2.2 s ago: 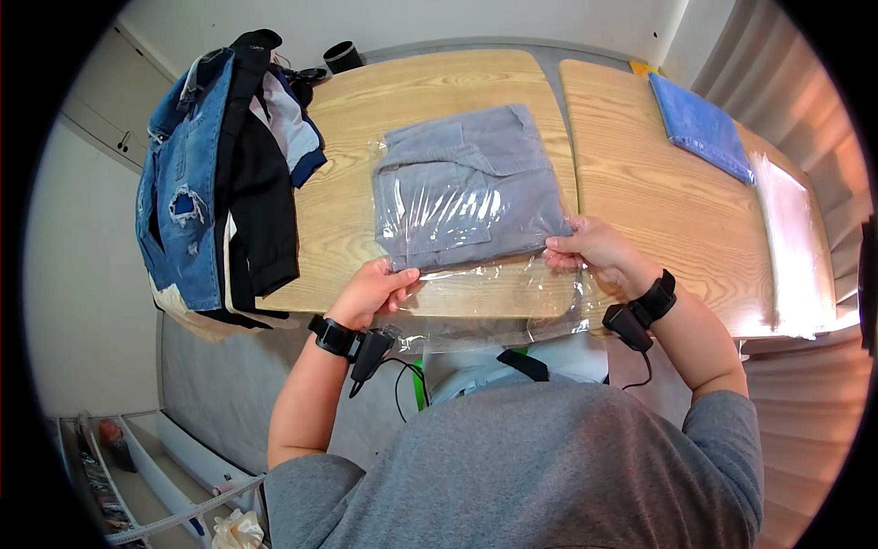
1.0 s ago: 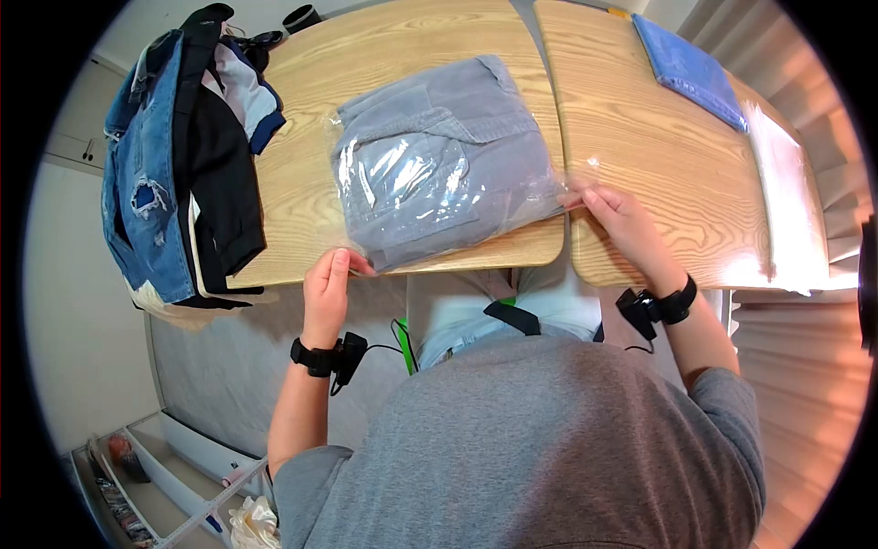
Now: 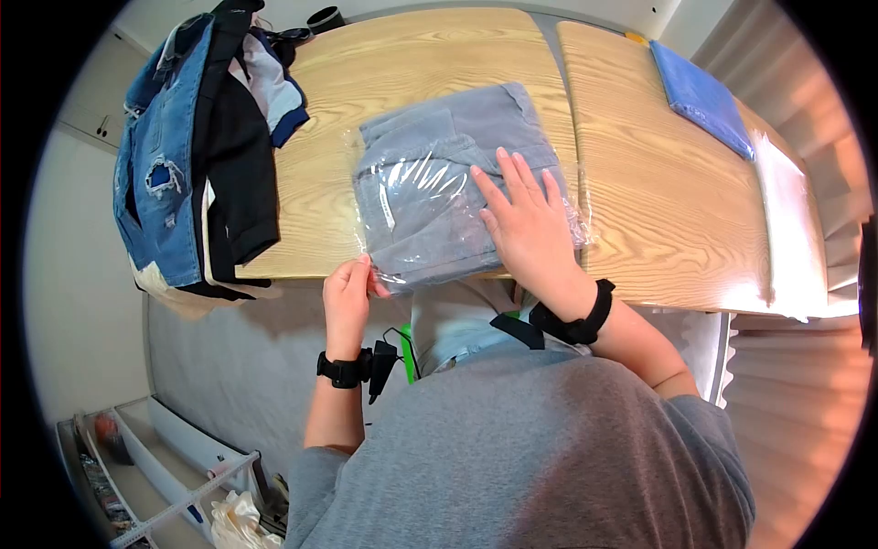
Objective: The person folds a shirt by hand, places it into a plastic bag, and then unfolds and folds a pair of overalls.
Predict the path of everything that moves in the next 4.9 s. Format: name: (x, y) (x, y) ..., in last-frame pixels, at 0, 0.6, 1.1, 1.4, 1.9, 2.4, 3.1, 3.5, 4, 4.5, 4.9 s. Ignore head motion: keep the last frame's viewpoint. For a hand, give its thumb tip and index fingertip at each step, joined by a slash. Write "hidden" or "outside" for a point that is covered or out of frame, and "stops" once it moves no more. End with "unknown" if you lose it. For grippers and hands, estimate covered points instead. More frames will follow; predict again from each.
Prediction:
gray shirt in clear plastic bag: (460, 185) (446, 182) (445, 174) (447, 175) (440, 174) (443, 172) (443, 180) (456, 174) (436, 149) (382, 130) (440, 171)
left hand: (362, 252)/(375, 276) (447, 239)/(429, 170) unknown
right hand: (489, 208)/(482, 169) (472, 193)/(462, 156) (469, 194)/(459, 161) (468, 194)/(459, 157) (462, 187)/(445, 150) (463, 185)/(450, 147) (481, 249)/(473, 219) (499, 255)/(494, 216) (565, 133)/(578, 55) (498, 100)/(504, 76) (550, 70)/(543, 69)

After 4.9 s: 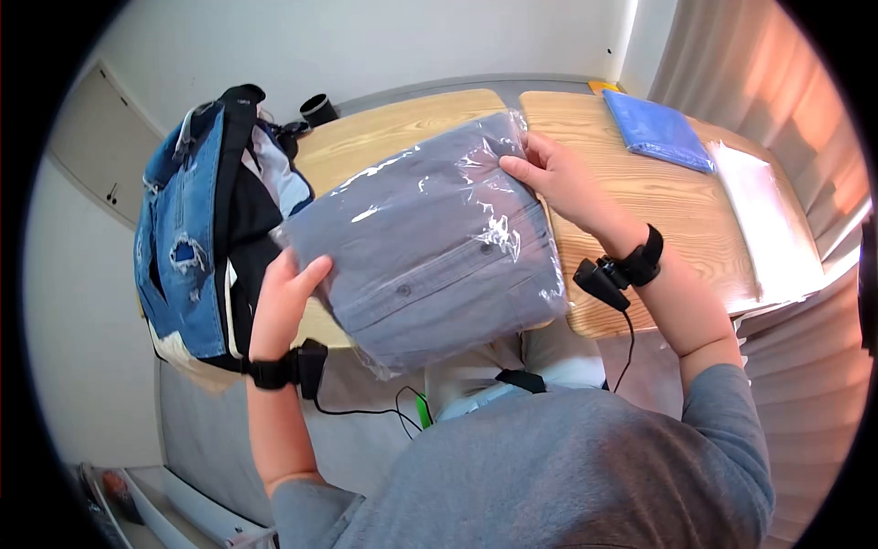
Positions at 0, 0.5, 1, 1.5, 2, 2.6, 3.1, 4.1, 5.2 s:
gray shirt in clear plastic bag: (432, 247) (443, 268) (434, 254) (445, 264) (449, 274) (478, 251) (666, 139) (670, 113) (664, 119)
left hand: (324, 257)/(328, 237) (412, 295)/(397, 233) (440, 319)/(433, 258) (408, 277)/(404, 229) (358, 252)/(354, 254) (379, 227)/(366, 221) (602, 92)/(584, 89) (630, 102)/(624, 116) (260, 169)/(243, 175)
right hand: (503, 154)/(500, 152) (472, 259)/(459, 219) (465, 293)/(443, 257) (476, 252)/(458, 215) (496, 232)/(503, 229) (523, 227)/(537, 208) (702, 136)/(700, 132) (667, 150)/(665, 122) (526, 235)/(516, 221)

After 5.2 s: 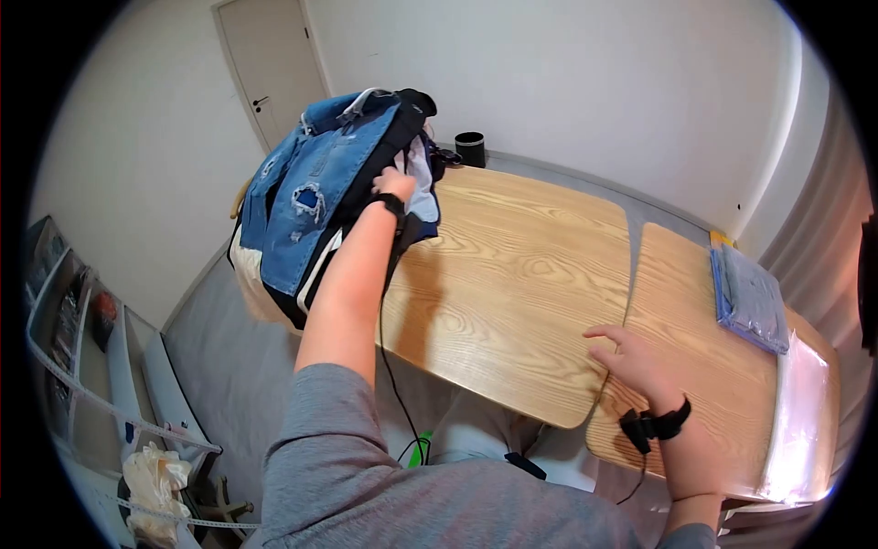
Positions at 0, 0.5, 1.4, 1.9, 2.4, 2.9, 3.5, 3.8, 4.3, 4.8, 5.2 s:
ripped blue denim overalls: (313, 178) (312, 176) (329, 173) (494, 338) (504, 345) (494, 341) (569, 362) (615, 391) (623, 387) (612, 387) (640, 397)
left hand: (409, 176)/(392, 171) (330, 205)/(326, 183) (414, 118)/(419, 111) (552, 441)/(583, 419) (477, 305)/(487, 302) (462, 289)/(475, 257) (474, 360)/(480, 327) (537, 338)/(567, 314) (505, 352)/(541, 353) (457, 423)/(485, 428) (529, 389)/(552, 377)
right hand: (592, 348)/(590, 333) (571, 358)/(566, 353) (579, 354)/(570, 353) (600, 379)/(588, 366) (571, 329)/(581, 273) (558, 278)/(552, 253) (735, 299)/(727, 291) (766, 398)/(764, 390) (725, 465)/(745, 458) (574, 453)/(581, 426) (687, 449)/(697, 429)

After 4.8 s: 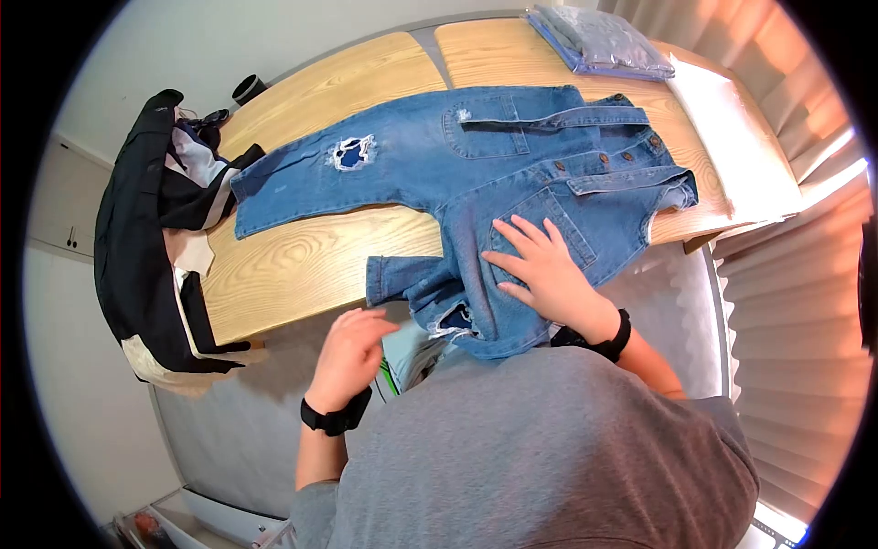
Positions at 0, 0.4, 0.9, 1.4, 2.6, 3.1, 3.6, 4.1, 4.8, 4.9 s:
ripped blue denim overalls: (494, 192) (527, 183) (504, 189) (515, 187) (569, 199) (501, 213) (505, 214) (485, 177) (452, 179) (452, 179)
left hand: (370, 343)/(398, 326) (398, 259)/(413, 229) (430, 353)/(445, 317) (445, 335)/(443, 314) (258, 323)/(254, 296) (270, 319)/(270, 297) (262, 316)/(268, 291) (242, 213)/(256, 192) (286, 266)/(279, 232) (273, 258)/(276, 234)
right hand: (506, 284)/(490, 254) (629, 209)/(624, 182) (584, 141)/(569, 105) (619, 206)/(611, 173) (744, 101)/(728, 98) (688, 210)/(690, 177) (667, 250)/(653, 230) (674, 154)/(668, 141) (663, 174)/(682, 173) (663, 172)/(678, 172)

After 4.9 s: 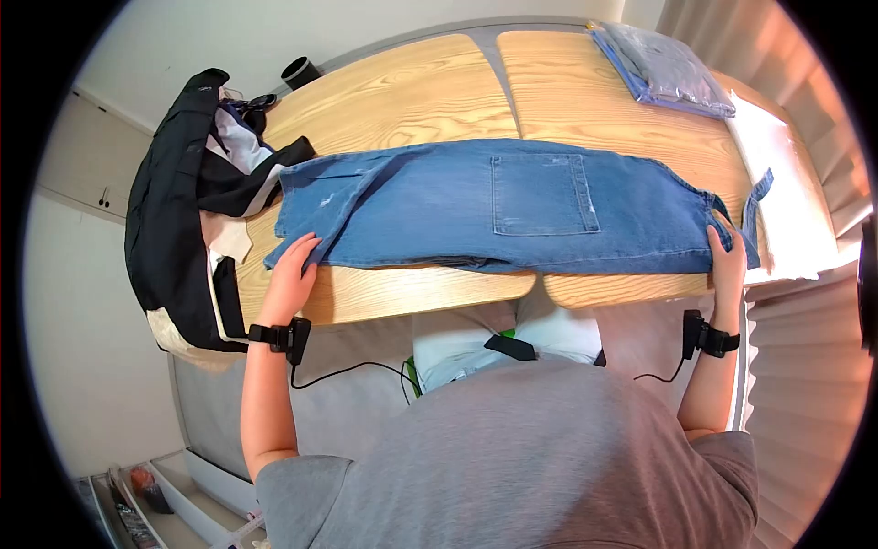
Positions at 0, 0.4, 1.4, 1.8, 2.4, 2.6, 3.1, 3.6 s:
ripped blue denim overalls: (501, 209) (502, 210) (536, 279) (563, 268) (556, 270) (556, 271) (587, 290) (629, 512)
left hand: (312, 261)/(317, 237) (332, 231)/(321, 209) (319, 362)/(341, 333) (431, 307)/(458, 269) (479, 300)/(473, 241) (474, 298)/(474, 250) (354, 265)/(348, 248) (342, 422)/(322, 390)
right hand: (710, 223)/(725, 224) (724, 225)/(719, 231) (722, 260)/(723, 258) (769, 309)/(765, 304) (710, 263)/(709, 249) (721, 267)/(725, 234) (833, 227)/(839, 201) unknown

